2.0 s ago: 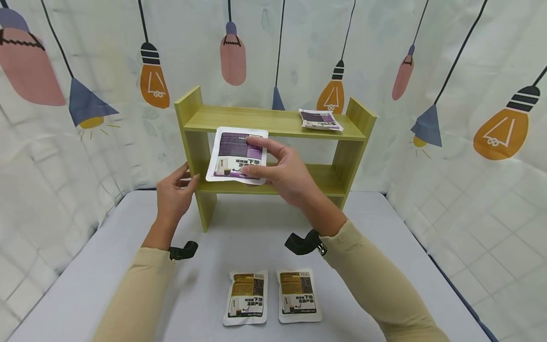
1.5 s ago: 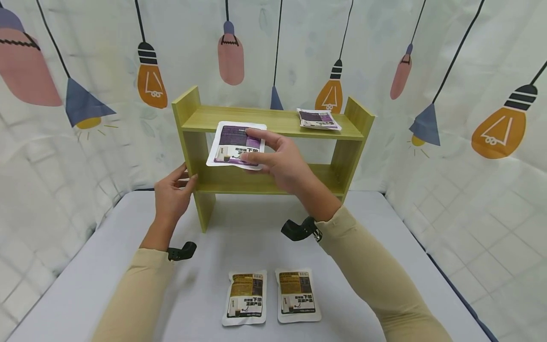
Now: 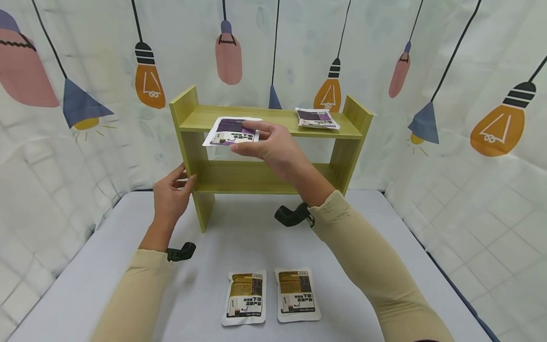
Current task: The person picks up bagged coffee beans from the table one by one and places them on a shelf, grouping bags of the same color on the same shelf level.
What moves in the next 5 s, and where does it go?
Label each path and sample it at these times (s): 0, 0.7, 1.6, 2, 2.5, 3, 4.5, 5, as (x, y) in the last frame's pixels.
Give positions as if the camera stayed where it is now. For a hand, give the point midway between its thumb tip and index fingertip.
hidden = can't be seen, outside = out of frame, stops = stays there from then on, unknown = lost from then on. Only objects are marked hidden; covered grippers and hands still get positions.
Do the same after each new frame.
purple and white coffee bag: (233, 131) (234, 124) (235, 119) stops
right hand: (227, 133) (228, 127) (228, 122) (231, 122) (232, 123) (230, 124) (246, 146) (256, 176)

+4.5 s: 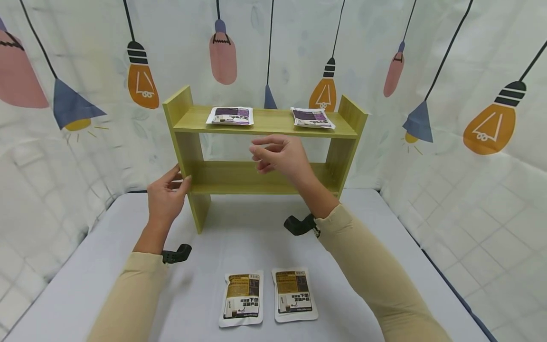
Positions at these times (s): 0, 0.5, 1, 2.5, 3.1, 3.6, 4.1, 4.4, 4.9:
right hand: (241, 146) (252, 177) (264, 201) (288, 258) (289, 273) (286, 283) (283, 289) stops

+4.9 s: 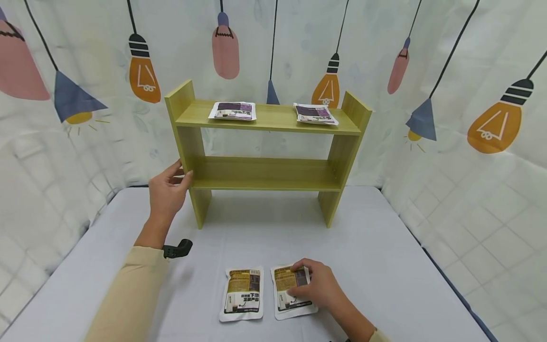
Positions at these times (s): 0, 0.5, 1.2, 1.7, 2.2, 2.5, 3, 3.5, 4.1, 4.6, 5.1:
yellow and white coffee bag: (293, 290) (293, 290) (292, 288) (292, 282) (296, 260) (297, 252) (298, 237) (302, 223) (306, 206) (310, 197) (310, 196)
right hand: (280, 287) (280, 288) (279, 284) (281, 277) (286, 255) (288, 247) (292, 235) (296, 221) (301, 204) stops

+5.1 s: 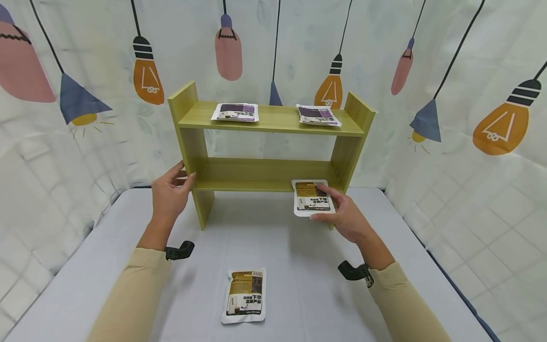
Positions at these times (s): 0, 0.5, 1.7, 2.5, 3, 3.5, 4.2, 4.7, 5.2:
yellow and white coffee bag: (313, 198) (313, 196) (314, 189) (313, 184) (312, 182) (312, 180) (312, 179) (312, 177) (311, 175)
right hand: (306, 203) (307, 201) (307, 195) (307, 191) (307, 189) (306, 188) stops

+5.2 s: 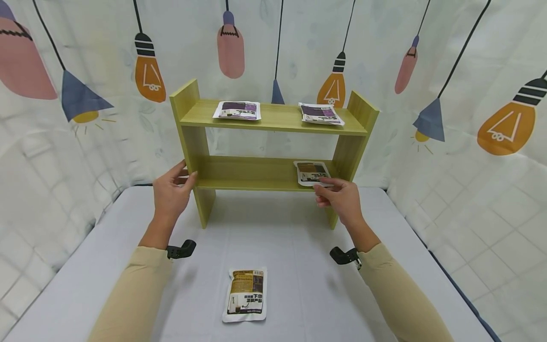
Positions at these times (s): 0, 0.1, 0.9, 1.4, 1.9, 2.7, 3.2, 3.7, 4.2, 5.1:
right hand: (309, 184) (308, 184) (308, 185) (304, 199) (296, 219) (277, 262) (265, 278) (255, 282) (244, 286) (237, 292)

